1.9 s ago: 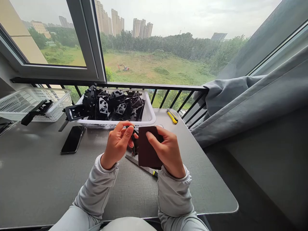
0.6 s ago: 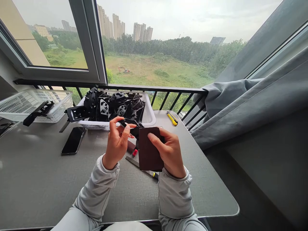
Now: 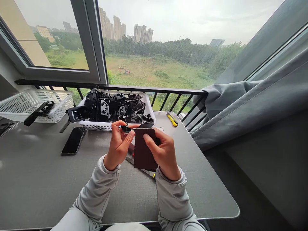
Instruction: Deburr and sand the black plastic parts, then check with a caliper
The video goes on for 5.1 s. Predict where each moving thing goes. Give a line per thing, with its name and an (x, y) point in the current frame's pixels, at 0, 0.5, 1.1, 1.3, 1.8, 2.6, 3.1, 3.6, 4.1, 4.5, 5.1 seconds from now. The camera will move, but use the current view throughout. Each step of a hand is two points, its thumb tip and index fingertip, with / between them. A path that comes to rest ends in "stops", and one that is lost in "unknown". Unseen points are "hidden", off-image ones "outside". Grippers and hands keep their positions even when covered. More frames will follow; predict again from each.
brown folded sandpaper sheet: (146, 150) (148, 149) (150, 149) (152, 153) (154, 149) (142, 149) (148, 149) (161, 146) (149, 149) (147, 149) (139, 152)
left hand: (135, 131)/(125, 127) (137, 135)/(130, 130) (135, 132)/(126, 128) (131, 127)/(118, 125) (127, 124)/(120, 120) (133, 129)/(130, 127) (131, 127)/(121, 125) (123, 122)/(114, 119) (129, 127)/(121, 117) (126, 124)/(127, 123) (133, 128)/(133, 127)
right hand: (145, 135)/(142, 138) (146, 134)/(146, 141) (149, 134)/(146, 137) (148, 136)/(145, 137) (154, 130)/(149, 129) (142, 135)/(142, 143) (148, 133)/(145, 134) (161, 128)/(158, 130) (153, 132)/(149, 132) (146, 133)/(142, 134) (137, 137)/(141, 146)

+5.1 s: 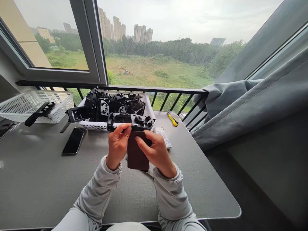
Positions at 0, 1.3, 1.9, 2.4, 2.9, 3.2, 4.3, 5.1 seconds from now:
brown folded sandpaper sheet: (139, 151) (157, 145) (146, 154) (145, 153) (150, 153) (149, 153) (149, 147) (147, 154)
left hand: (133, 127)/(132, 126) (135, 132)/(124, 116) (133, 132)/(126, 118) (135, 133)/(129, 120) (131, 129)/(122, 118) (131, 131)/(129, 124) (137, 132)/(123, 111) (131, 128)/(125, 124)
right hand: (136, 136)/(141, 146) (160, 128)/(158, 133) (145, 137)/(144, 143) (145, 137)/(144, 143) (149, 134)/(147, 140) (146, 134)/(145, 140) (155, 130)/(151, 133) (147, 135)/(142, 136)

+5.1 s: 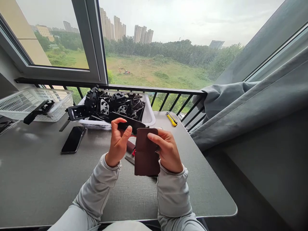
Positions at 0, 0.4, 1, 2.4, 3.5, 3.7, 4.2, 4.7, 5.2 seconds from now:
brown folded sandpaper sheet: (147, 152) (147, 153) (157, 152) (144, 151) (145, 156) (145, 154) (151, 153) (148, 153) (148, 154)
black molded plastic part: (128, 123) (126, 122) (129, 124) (130, 122) (128, 117) (128, 116) (128, 119) stops
left hand: (131, 127)/(125, 122) (133, 130)/(131, 129) (130, 128)/(128, 123) (139, 129)/(124, 121) (133, 132)/(134, 131) (132, 131)/(134, 132) (134, 129)/(126, 130) (134, 129)/(123, 129) (133, 131)/(125, 132)
right hand: (147, 134)/(143, 135) (145, 136)/(144, 142) (154, 131)/(153, 137) (147, 132)/(144, 135) (145, 136)/(145, 142) (146, 134)/(146, 140) (152, 133)/(150, 137) (150, 134)/(147, 138) (148, 136)/(147, 142)

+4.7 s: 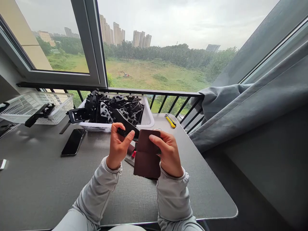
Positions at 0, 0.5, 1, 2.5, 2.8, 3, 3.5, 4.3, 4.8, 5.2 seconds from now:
brown folded sandpaper sheet: (147, 154) (146, 155) (148, 157) hidden hidden (150, 154) (147, 160) (155, 156) (154, 166) (155, 167)
black molded plastic part: (127, 124) (125, 122) (126, 121) (138, 123) (136, 123) (132, 122) (129, 119) (137, 124) (142, 124) (143, 124)
left hand: (133, 131)/(123, 131) (132, 133)/(125, 134) (132, 132)/(125, 134) (142, 139)/(137, 130) (141, 137)/(132, 140) (136, 131)/(132, 136) (135, 130)/(135, 132) (137, 140)/(130, 137) (136, 138)/(130, 134) (135, 138)/(131, 134)
right hand: (149, 135)/(146, 139) (147, 137)/(146, 144) (147, 138)/(148, 146) unknown

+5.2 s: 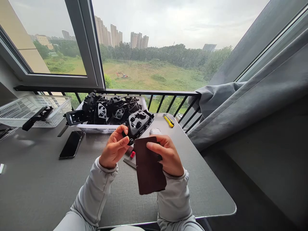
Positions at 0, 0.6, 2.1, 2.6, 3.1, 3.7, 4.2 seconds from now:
brown folded sandpaper sheet: (150, 166) (154, 146) (141, 152) (146, 150) (143, 150) (140, 150) (137, 146)
left hand: (130, 138)/(126, 134) (133, 136)/(128, 129) (130, 130)/(132, 126) (129, 130)/(131, 126) (131, 131)/(131, 127) (136, 134)/(133, 127) (131, 131)/(127, 125)
right hand: (145, 142)/(143, 146) (155, 128)/(154, 134) (140, 134)/(139, 138) (145, 133)/(142, 137) (145, 133)/(143, 139) (141, 134)/(139, 138) (137, 138)/(134, 134)

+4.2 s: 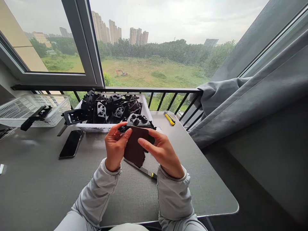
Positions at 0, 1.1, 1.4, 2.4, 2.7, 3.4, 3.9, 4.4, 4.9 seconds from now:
brown folded sandpaper sheet: (138, 146) (151, 144) (151, 143) (140, 157) (140, 156) (148, 148) (151, 147) (143, 150) (141, 152)
black molded plastic part: (137, 124) (136, 122) (132, 121) (131, 125) (133, 126) (129, 123) (130, 121) (121, 124) (117, 129)
left hand: (131, 130)/(127, 124) (122, 126)/(115, 122) (114, 123)/(107, 122) (125, 130)/(111, 128) (130, 133)/(116, 130) (125, 128)/(108, 124) (125, 128)/(120, 126) (134, 131)/(133, 129) (134, 133)/(135, 127)
right hand: (138, 138)/(134, 133) (155, 129)/(152, 129) (154, 128)/(152, 129) (138, 140)/(137, 144) (138, 141)/(137, 145) (151, 132)/(148, 132) (155, 131)/(152, 132) (145, 134)/(142, 134) (140, 138)/(138, 143)

